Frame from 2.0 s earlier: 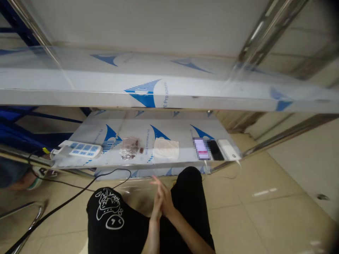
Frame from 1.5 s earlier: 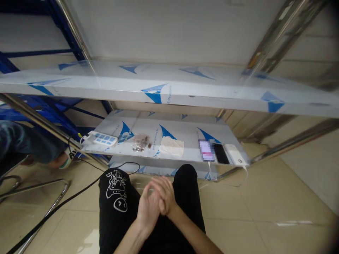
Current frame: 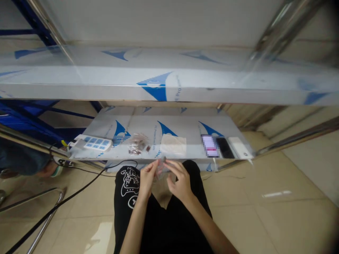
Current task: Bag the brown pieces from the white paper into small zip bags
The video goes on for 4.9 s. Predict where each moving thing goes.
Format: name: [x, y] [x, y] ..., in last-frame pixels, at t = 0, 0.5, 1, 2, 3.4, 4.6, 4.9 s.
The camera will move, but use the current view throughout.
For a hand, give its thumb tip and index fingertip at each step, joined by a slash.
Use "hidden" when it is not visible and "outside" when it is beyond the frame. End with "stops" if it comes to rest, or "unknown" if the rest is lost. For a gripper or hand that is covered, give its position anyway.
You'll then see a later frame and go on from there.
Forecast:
small clear zip bag: [162, 167] [190, 157] [176, 152] [168, 156] [181, 146] stops
bunch of brown pieces: [164, 159] hidden hidden hidden hidden [175, 146] [175, 146]
left hand: [159, 162]/[160, 159] [191, 156]/[190, 153] [178, 152]/[178, 152] [162, 157]/[162, 159] [172, 154]/[171, 148] [163, 150]/[160, 146] [174, 155]/[173, 148]
right hand: [169, 173]/[162, 164] [193, 160]/[189, 155] [179, 153]/[177, 153] [171, 157]/[174, 152] [189, 145]/[188, 142] [186, 141]/[188, 137] [183, 142]/[184, 139]

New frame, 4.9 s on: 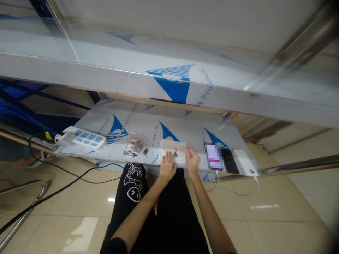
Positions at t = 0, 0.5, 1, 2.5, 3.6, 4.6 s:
small clear zip bag: [182, 151] [187, 151] [171, 174] [169, 188] [186, 170] [131, 143]
left hand: [174, 163]/[174, 154] [174, 163]/[173, 152] [168, 176]/[168, 178] [165, 179]/[168, 181] [185, 158]/[185, 159] [136, 147]/[133, 146]
right hand: [186, 150]/[187, 146] [190, 150]/[192, 148] [177, 171]/[173, 170] [173, 178]/[171, 177] [191, 156]/[186, 156] [157, 147]/[162, 143]

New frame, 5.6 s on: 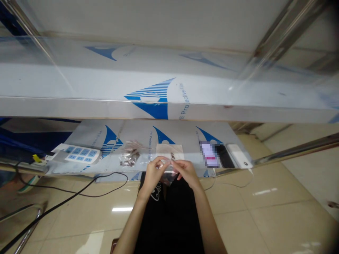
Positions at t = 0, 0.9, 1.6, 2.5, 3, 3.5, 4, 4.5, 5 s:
small clear zip bag: [168, 173] [175, 166] [170, 170] [172, 166] [172, 166] [180, 156] [179, 156] [176, 156] [169, 172]
left hand: [169, 162]/[167, 159] [178, 162]/[175, 170] [168, 163]/[170, 173] [169, 168]/[170, 171] [166, 167]/[168, 172] [168, 161]/[167, 152] [172, 163]/[169, 154] [170, 161]/[166, 149] [165, 168]/[165, 170]
right hand: [173, 162]/[169, 164] [178, 166]/[177, 157] [171, 167]/[170, 159] [171, 167]/[170, 161] [180, 161]/[169, 161] [186, 154]/[185, 152] [184, 150]/[183, 148] [183, 153]/[183, 148] [171, 161]/[166, 160]

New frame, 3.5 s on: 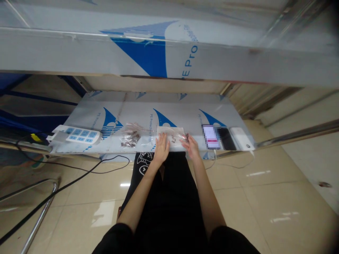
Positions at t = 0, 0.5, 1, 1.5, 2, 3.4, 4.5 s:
small clear zip bag: [181, 138] [179, 139] [177, 138] [170, 153] [168, 155] stops
left hand: [168, 143]/[167, 134] [172, 145]/[170, 136] [171, 143]/[166, 130] [165, 148]/[165, 151] [162, 146]/[162, 149] [162, 148]/[163, 148] [164, 148]/[165, 148]
right hand: [187, 136]/[186, 134] [185, 132]/[184, 131] [184, 135]/[184, 131] [171, 141]/[166, 141] [169, 144]/[167, 144] [169, 145]/[169, 148] [167, 146]/[166, 147]

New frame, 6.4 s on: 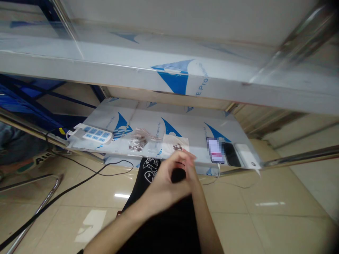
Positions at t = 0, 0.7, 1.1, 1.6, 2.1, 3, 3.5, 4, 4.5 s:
small clear zip bag: hidden [137, 144] [135, 142] [171, 159] [171, 156] [168, 157] [171, 159] stops
left hand: [187, 176]/[190, 165] [135, 141]/[134, 141] [137, 140]/[138, 138] [168, 152]/[169, 153] [173, 154]/[169, 160] [170, 151]/[166, 155] [172, 153]/[171, 160] [170, 154]/[171, 161] [172, 156]/[172, 160]
right hand: [183, 153]/[181, 149] [185, 151]/[183, 149] [179, 153]/[178, 150] [177, 155]/[175, 154] [171, 156]/[172, 152] [169, 156]/[167, 155] [172, 158]/[170, 159] [173, 158]/[171, 160] [173, 157]/[169, 157]

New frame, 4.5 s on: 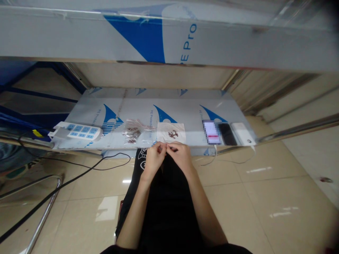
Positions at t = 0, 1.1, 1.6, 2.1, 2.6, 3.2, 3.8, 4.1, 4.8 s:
small clear zip bag: [166, 148] [169, 144] [182, 137] [181, 133] [172, 141] [170, 146] [167, 148] [169, 149] [169, 151]
left hand: [166, 145]/[167, 149] [164, 143]/[165, 147] [170, 139]/[170, 132] [174, 148]/[173, 138] [174, 143]/[172, 133] [168, 141]/[168, 141] [165, 142]/[166, 143] [167, 143]/[167, 143] [163, 143]/[164, 141]
right hand: [167, 146]/[164, 146] [183, 139]/[170, 140] [189, 135]/[186, 133] [188, 130]/[186, 128] [180, 140]/[175, 137] [173, 139]/[171, 139] [169, 141]/[168, 142] [169, 142]/[169, 143] [172, 140]/[172, 143]

